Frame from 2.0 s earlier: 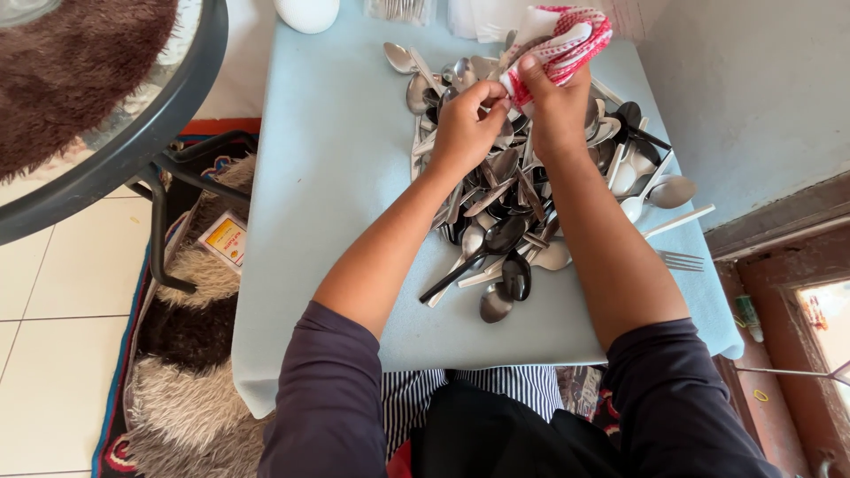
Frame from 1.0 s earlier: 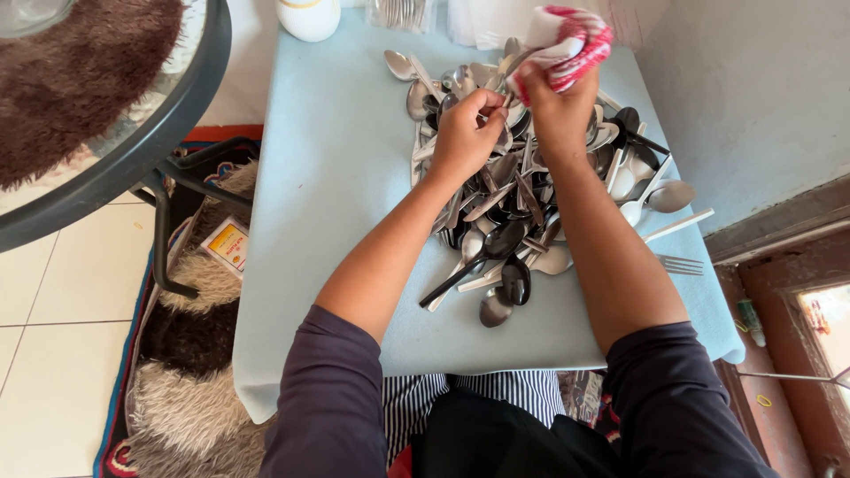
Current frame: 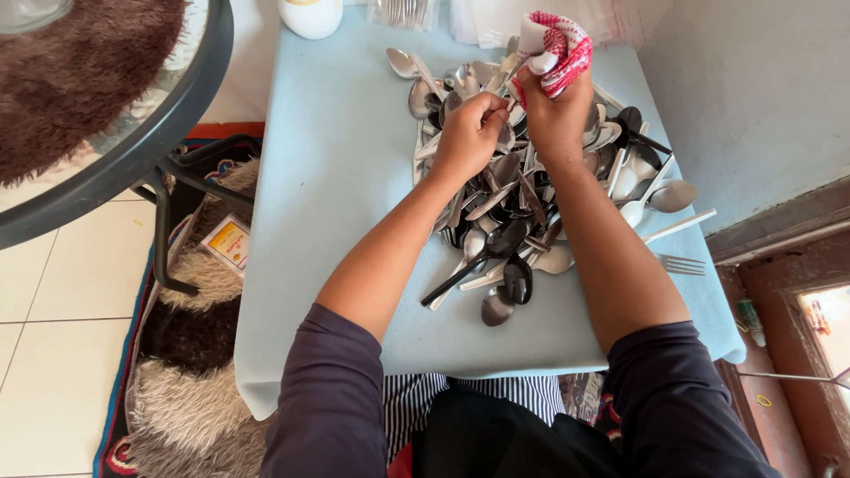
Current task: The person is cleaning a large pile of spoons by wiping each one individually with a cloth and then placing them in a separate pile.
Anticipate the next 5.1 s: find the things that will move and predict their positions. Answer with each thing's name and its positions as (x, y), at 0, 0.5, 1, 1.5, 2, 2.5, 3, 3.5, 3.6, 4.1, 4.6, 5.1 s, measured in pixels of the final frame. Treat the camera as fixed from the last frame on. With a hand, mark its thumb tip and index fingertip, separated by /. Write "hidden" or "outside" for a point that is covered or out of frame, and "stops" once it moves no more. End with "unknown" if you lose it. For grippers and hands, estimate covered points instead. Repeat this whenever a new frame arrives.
red and white cloth: (558, 49) (553, 47) (560, 46) (550, 51) (592, 43) (563, 62) (533, 68) (511, 75) (511, 78) (487, 95) (527, 74) (558, 62)
steel spoon with patterned handle: (513, 101) (508, 101) (512, 98) (505, 100) (523, 98) (532, 82) (511, 66) (488, 68) (487, 70) (444, 64) (476, 77) (504, 94)
left hand: (506, 110)/(509, 109) (506, 109)/(500, 120) (506, 112)/(504, 121) (503, 111)/(505, 118) (510, 118)/(513, 113) (517, 125)/(519, 132) (494, 106)/(490, 112) (479, 84)/(476, 65) (483, 82)/(479, 67) (442, 56)/(442, 53) (478, 87)/(471, 75) (494, 108)/(501, 99)
right hand: (525, 66)/(536, 47) (511, 74)/(530, 52) (521, 69)/(542, 46) (507, 77)/(525, 55) (551, 52)/(567, 49) (522, 67)/(538, 41) (497, 83)/(505, 66) (475, 100)/(488, 86) (475, 102)/(484, 84) (456, 128)/(469, 95) (549, 50)/(516, 50) (520, 64)/(526, 56)

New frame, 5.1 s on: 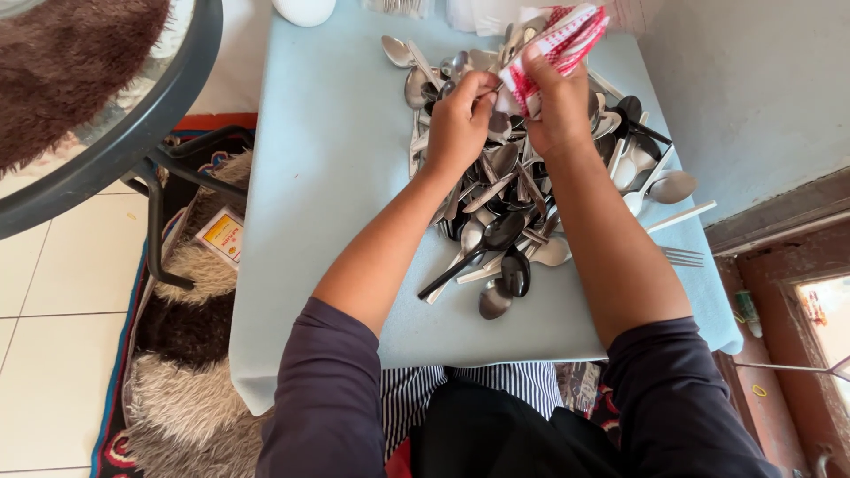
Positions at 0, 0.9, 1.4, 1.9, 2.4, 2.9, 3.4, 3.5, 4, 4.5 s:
red and white cloth: (558, 48) (540, 50) (535, 54) (527, 44) (527, 46) (521, 50) (530, 41) stops
steel spoon with patterned handle: (502, 82) (493, 76) (501, 62) (483, 67) (486, 64) stops
left hand: (492, 96)/(499, 87) (485, 99)/(490, 95) (490, 76)/(497, 73) (487, 80)/(488, 81) (482, 81)/(485, 80) (481, 82)/(485, 77) (481, 86)/(488, 76) (480, 84)/(484, 83) (484, 85)/(487, 84) (481, 76)/(482, 82)
right hand: (519, 51)/(525, 42) (509, 59)/(512, 51) (525, 31)/(536, 21) (500, 46)/(514, 27) (510, 27)/(519, 17) (508, 30)/(519, 20) (517, 20)/(526, 13) (505, 29)/(514, 22) (520, 23)/(529, 16) (523, 26)/(528, 12)

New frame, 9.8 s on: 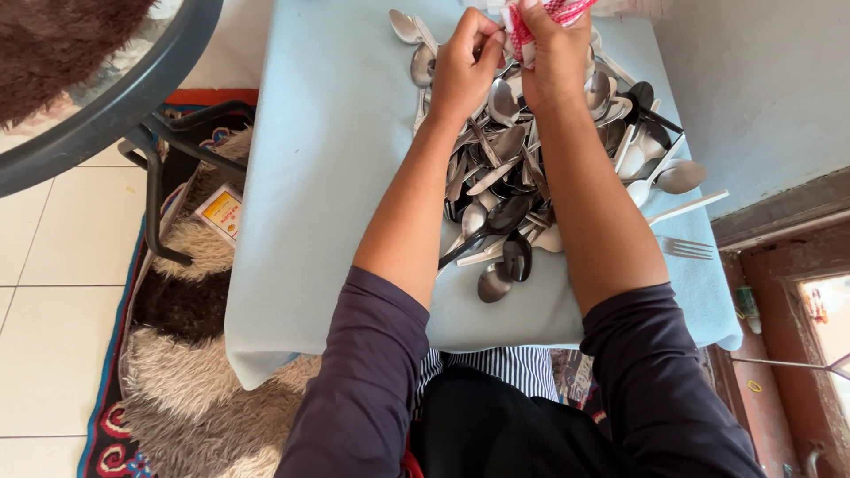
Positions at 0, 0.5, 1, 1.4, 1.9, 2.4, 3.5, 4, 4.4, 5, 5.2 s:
red and white cloth: (542, 19) (546, 22) (566, 26) (551, 25) (540, 26) (558, 19) (558, 21) (554, 20) (537, 25) (511, 34) (493, 43)
steel spoon with patterned handle: (505, 29) (507, 30) (514, 39) (509, 30) (506, 34) (519, 42) (523, 40) (518, 44) (513, 34) (480, 26) (465, 22)
left hand: (500, 36)/(496, 44) (488, 42)/(489, 53) (487, 57)/(489, 68) (488, 37)/(499, 50) (495, 46)/(495, 55) (508, 62)/(499, 71) (508, 63)/(493, 72) (508, 64)/(496, 71) (500, 57)/(491, 65) (478, 17)/(477, 5) (472, 16)/(474, 10)
right hand: outside outside outside outside (533, 6)/outside outside outside outside unknown

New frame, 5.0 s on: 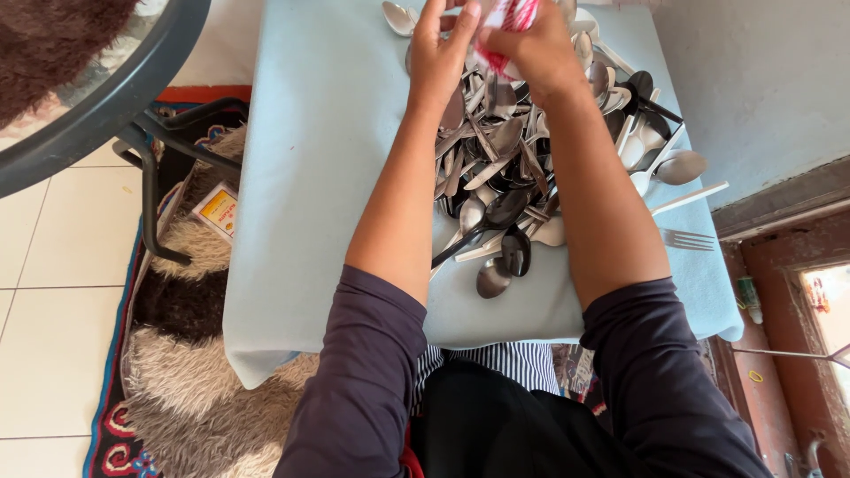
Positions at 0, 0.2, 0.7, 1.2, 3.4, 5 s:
red and white cloth: (507, 24) (489, 33) (492, 45) (526, 14) (551, 21) (532, 18)
steel spoon with patterned handle: (475, 16) (460, 12) (419, 17) (492, 20) (339, 78) (339, 78)
left hand: (474, 7)/outside (468, 5)/outside outside (496, 43)/(507, 28) (424, 35)/(397, 7) (492, 27)/outside
right hand: (478, 37)/(483, 18) (469, 64)/(462, 31) (487, 75)/(482, 54) (506, 6)/outside (542, 8)/outside outside

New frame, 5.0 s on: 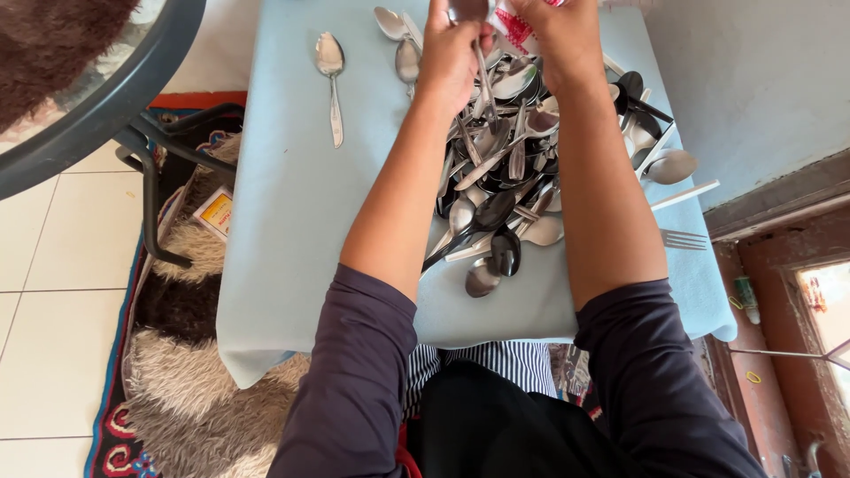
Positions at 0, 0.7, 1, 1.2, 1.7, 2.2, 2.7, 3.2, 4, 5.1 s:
red and white cloth: (518, 23) (530, 15) (533, 12) (536, 10) (521, 21) (522, 21) (524, 18) (527, 26) (527, 38) (528, 23)
steel spoon: (478, 50) (499, 32) (503, 30) (502, 31) (500, 31) (499, 32) (500, 32) (485, 15) (495, 29) (493, 32)
left hand: (481, 32)/outside (504, 36)/(508, 20) (504, 38)/(510, 20) (500, 41)/(507, 22) (503, 41)/(506, 25) (502, 44)/(506, 27) (501, 45)/(509, 31) (484, 21)/(491, 11) (503, 29)/(504, 25) (501, 32)/(503, 35)
right hand: outside (514, 1)/outside outside outside (517, 7)/outside (520, 5)/outside (516, 1)/outside outside (526, 7)/outside outside

